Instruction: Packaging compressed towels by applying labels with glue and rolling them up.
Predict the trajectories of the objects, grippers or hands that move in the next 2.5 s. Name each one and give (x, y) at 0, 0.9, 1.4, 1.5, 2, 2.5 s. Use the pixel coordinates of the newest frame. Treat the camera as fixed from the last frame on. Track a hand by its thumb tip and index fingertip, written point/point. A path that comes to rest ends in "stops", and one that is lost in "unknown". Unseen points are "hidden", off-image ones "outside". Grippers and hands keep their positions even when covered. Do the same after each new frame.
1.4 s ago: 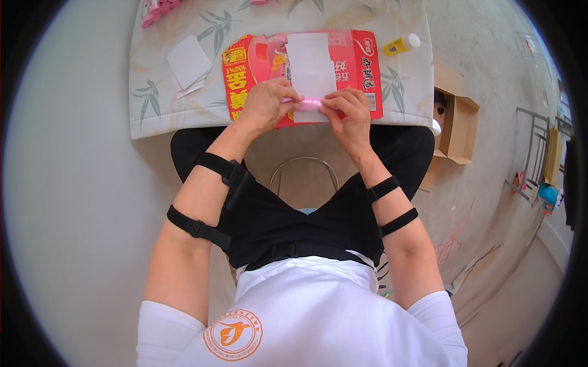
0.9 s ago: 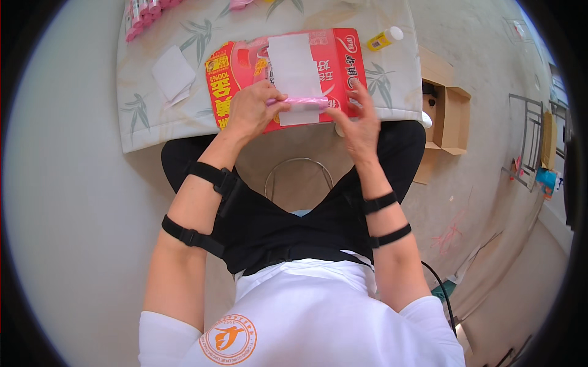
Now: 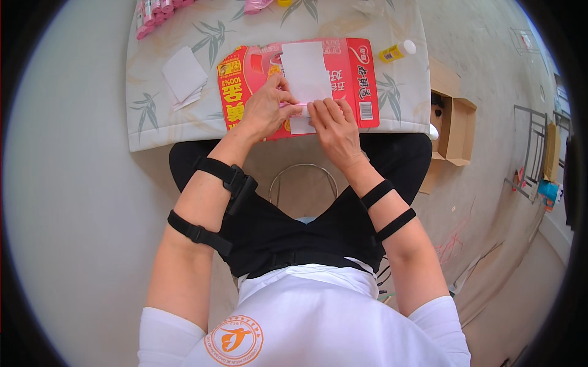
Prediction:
pink towel roll: (303, 109) (302, 103) (294, 107) (293, 106) (286, 130) (311, 279)
white paper label: (309, 99) (306, 95) (303, 94) (303, 92) (291, 98) (338, 239)
left hand: (299, 109)/(293, 104) (307, 129)/(308, 123) (298, 105)/(302, 103) (296, 102)/(301, 100) (271, 114)/(273, 105) (301, 276)/(297, 246)
right hand: (318, 125)/(315, 106) (317, 115)/(314, 98) (314, 123)/(310, 103) (313, 122)/(311, 103) (319, 159)/(315, 134) (359, 295)/(351, 269)

